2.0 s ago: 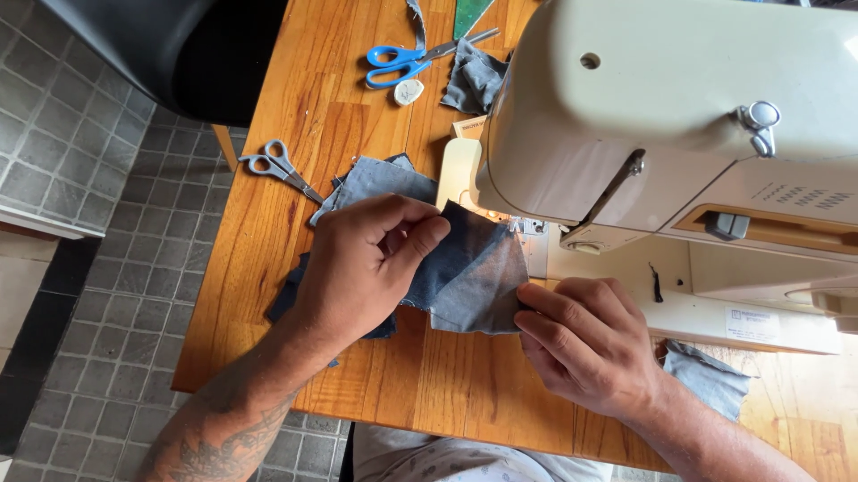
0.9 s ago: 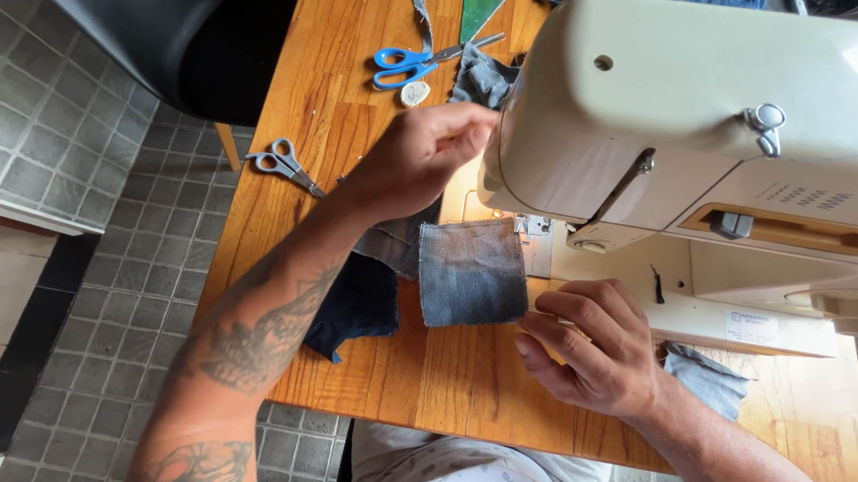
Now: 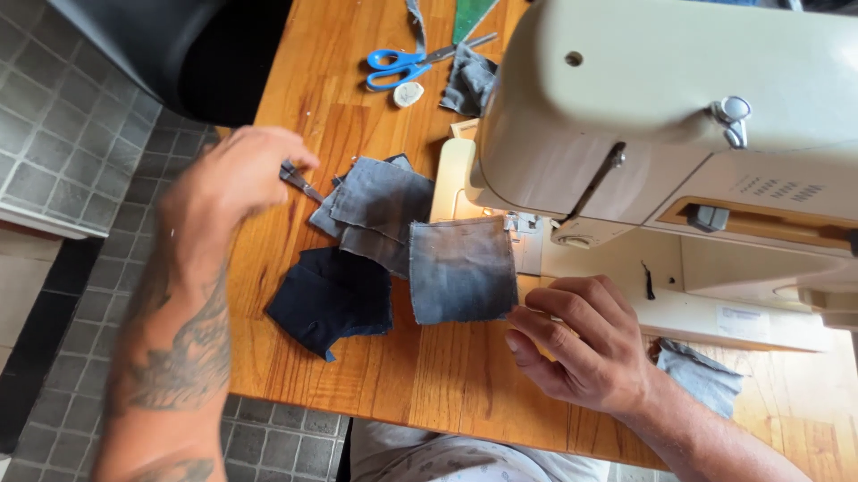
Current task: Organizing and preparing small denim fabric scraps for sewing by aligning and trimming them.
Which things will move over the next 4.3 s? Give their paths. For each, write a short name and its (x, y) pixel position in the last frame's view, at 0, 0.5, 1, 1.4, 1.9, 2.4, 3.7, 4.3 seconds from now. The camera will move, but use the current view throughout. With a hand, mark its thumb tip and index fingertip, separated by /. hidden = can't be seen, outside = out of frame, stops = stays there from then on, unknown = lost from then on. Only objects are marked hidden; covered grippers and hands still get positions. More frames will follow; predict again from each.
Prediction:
stitched blue denim square: (463, 270) (463, 270) (463, 270) (458, 269) (416, 268) (411, 273) (514, 371) (557, 392)
grey-handled scissors: (295, 178) (280, 163) (520, 403) (582, 345) (514, 345) (480, 307) hidden (588, 371)
left hand: (277, 193)/(317, 156) (257, 153)/(263, 157) (521, 395)/(521, 382) (445, 236)/(411, 243) (401, 242)/(388, 232) (398, 249)/(394, 243) (483, 335)/(487, 256) (512, 380)/(513, 329)
right hand: (512, 328)/(516, 314) (518, 329)/(519, 309) (519, 390)/(527, 360) (571, 344)/(595, 344) (534, 397)/(501, 360) (497, 345)/(462, 319) (556, 390)/(552, 381) (605, 409)/(600, 396)

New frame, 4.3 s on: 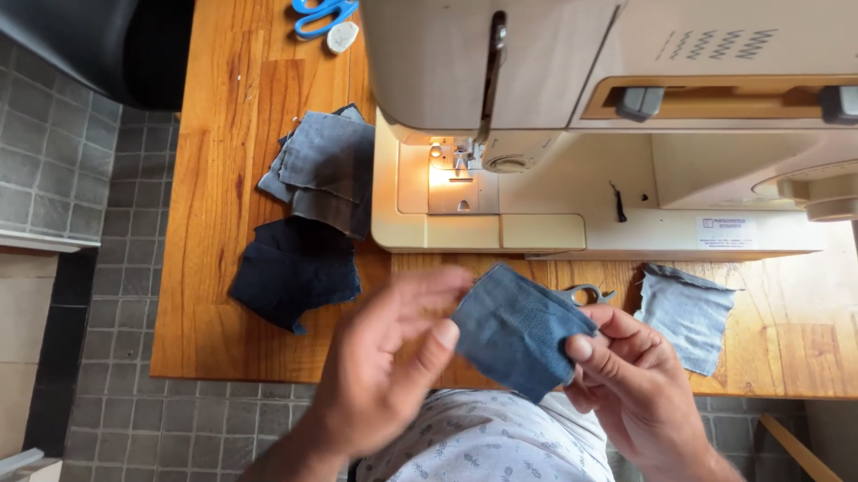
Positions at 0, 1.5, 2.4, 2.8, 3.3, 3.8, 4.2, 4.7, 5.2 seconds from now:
stitched blue denim square: (520, 332) (503, 354) (505, 342) (476, 353) (480, 347) (502, 374) (495, 343) (504, 339) (475, 353)
grey-handled scissors: (579, 296) (579, 296) (579, 296) (579, 296) (579, 296) (579, 296) (579, 296) (579, 296) (531, 294)
left hand: (451, 328)/(453, 274) (468, 337)/(467, 321) (506, 374)/(478, 326) (435, 345)/(431, 338) (446, 377)/(458, 369) (482, 357)/(480, 312) (455, 314)/(449, 310) (482, 338)/(468, 296) (478, 335)/(473, 326)
right hand: (577, 342)/(573, 329) (580, 344)/(576, 303) (542, 349)/(555, 287) (544, 365)/(543, 378) (514, 348)/(512, 336) (527, 360)/(515, 343) (559, 336)/(557, 285) (561, 338)/(555, 290) (550, 316)/(541, 304)

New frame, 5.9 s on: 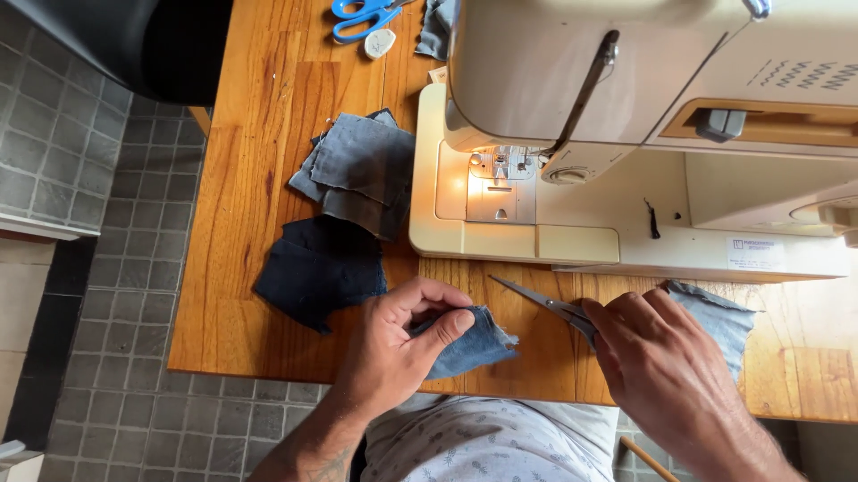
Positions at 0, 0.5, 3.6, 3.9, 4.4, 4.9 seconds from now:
stitched blue denim square: (469, 343) (380, 293) (363, 312) (363, 312) (380, 320) (480, 376)
grey-handled scissors: (560, 308) (557, 300) (544, 280) stops
dark blue thread snips: hidden hidden hidden (489, 360) (561, 355) (606, 372)
left hand: (470, 317)/(466, 309) (382, 249)/(384, 247) unknown
right hand: (596, 334)/(583, 300) (604, 326)/(580, 290) (560, 305)/(558, 283) (491, 407)/(482, 338) (556, 372)/(536, 345) (581, 384)/(577, 334)

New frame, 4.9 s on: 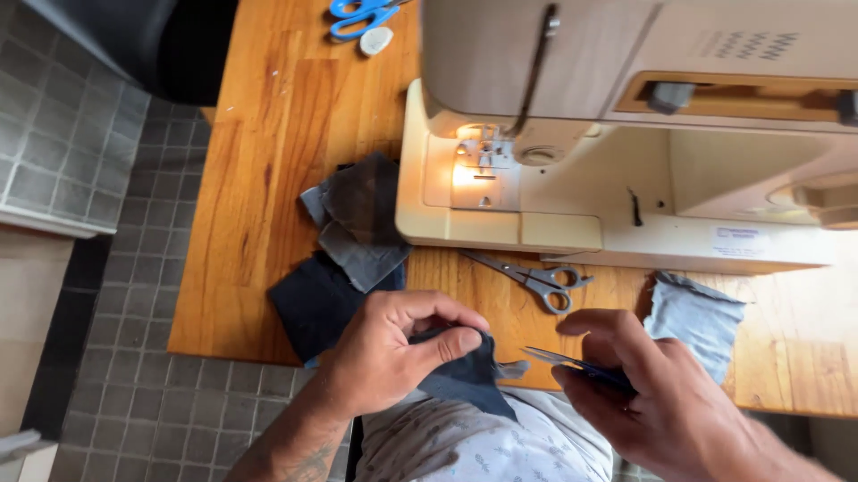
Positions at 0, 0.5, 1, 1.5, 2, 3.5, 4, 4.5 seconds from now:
stitched blue denim square: (463, 371) (499, 361) (504, 375) (504, 376) (508, 375) (539, 325) (532, 366) (540, 365)
dark blue thread snips: (587, 368) (596, 360) (580, 353) (580, 357) (585, 355) (612, 348) (606, 354) (679, 339)
left hand: (479, 336)/(485, 328) (515, 341)/(515, 297) (525, 348)/(529, 298) (527, 353)/(526, 320) (530, 354)/(534, 298) (564, 388)/(520, 336) (537, 365)/(522, 376) (502, 344)/(489, 365)
right hand: (562, 381)/(560, 331) (583, 384)/(582, 319) (585, 375)/(576, 325) (583, 375)/(573, 331) (584, 373)/(576, 331) (572, 364)/(569, 363) (580, 368)/(577, 365) (639, 345)/(630, 359)

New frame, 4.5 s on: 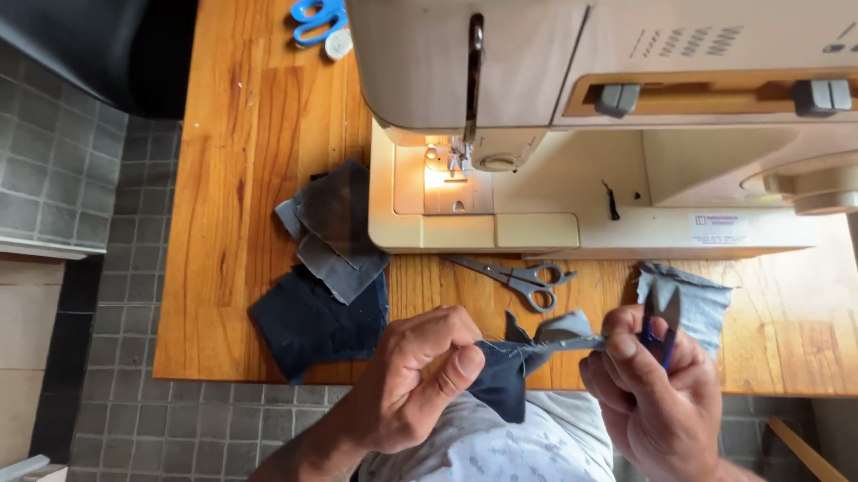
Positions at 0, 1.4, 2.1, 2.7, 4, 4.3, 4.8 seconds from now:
stitched blue denim square: (520, 364) (477, 369) (470, 361) (465, 366) (522, 339) (528, 346) (535, 367)
dark blue thread snips: (657, 329) (549, 351) (538, 346) (540, 351) (577, 401) (544, 432) (553, 442)
left hand: (472, 352)/(465, 372) (502, 338)/(489, 345) (503, 341)/(486, 344) (494, 342)/(480, 347) (489, 362)/(496, 347) (483, 408)/(487, 369) (507, 369)/(513, 337)
right hand: (617, 338)/(609, 352) (547, 373)/(557, 323) (538, 372)/(544, 324) (540, 375)/(545, 327) (554, 379)/(557, 359) (556, 400)/(558, 397) (569, 396)/(585, 419)

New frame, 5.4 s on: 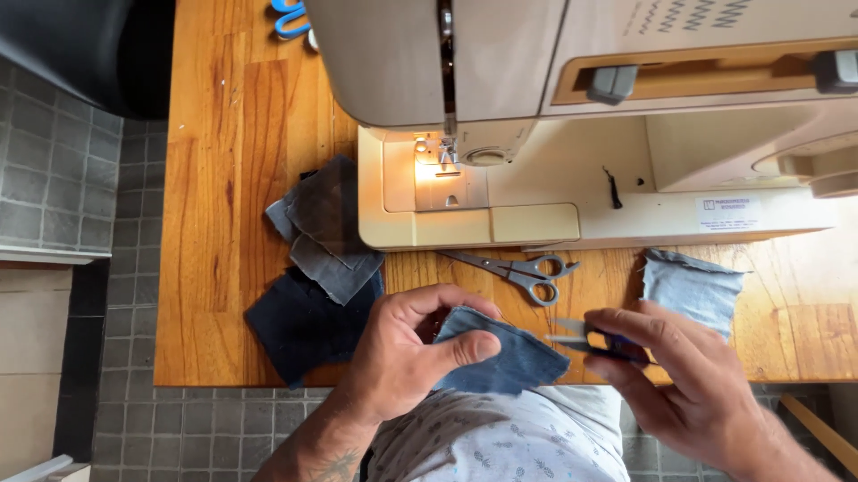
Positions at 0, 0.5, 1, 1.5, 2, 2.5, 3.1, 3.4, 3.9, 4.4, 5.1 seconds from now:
stitched blue denim square: (499, 355) (495, 356) (501, 338) (506, 335) (500, 353) (491, 361) (484, 361) (483, 367) (480, 368) (481, 369) (498, 346)
dark blue thread snips: (603, 343) (630, 332) (561, 397) (532, 395) (565, 343) (548, 338) (542, 338) (539, 336) (536, 335) (540, 335) (568, 344)
left hand: (498, 344)/(494, 319) (488, 323)/(480, 297) (505, 338)/(500, 314) (500, 351)/(506, 308) (492, 339)/(490, 293) (494, 336)/(490, 285) (488, 323)/(493, 299) (494, 329)/(490, 312) (493, 328)/(490, 313) (497, 336)/(492, 314) (484, 329)/(483, 276)
right hand: (593, 363)/(593, 313) (600, 356)/(620, 308) (566, 366)/(547, 342) (528, 401)/(506, 351) (562, 369)/(576, 314) (539, 358)/(562, 309) (536, 357)/(558, 309) (536, 358)/(555, 311) (533, 357)/(551, 310) (542, 354)/(550, 310) (530, 377)/(558, 321)

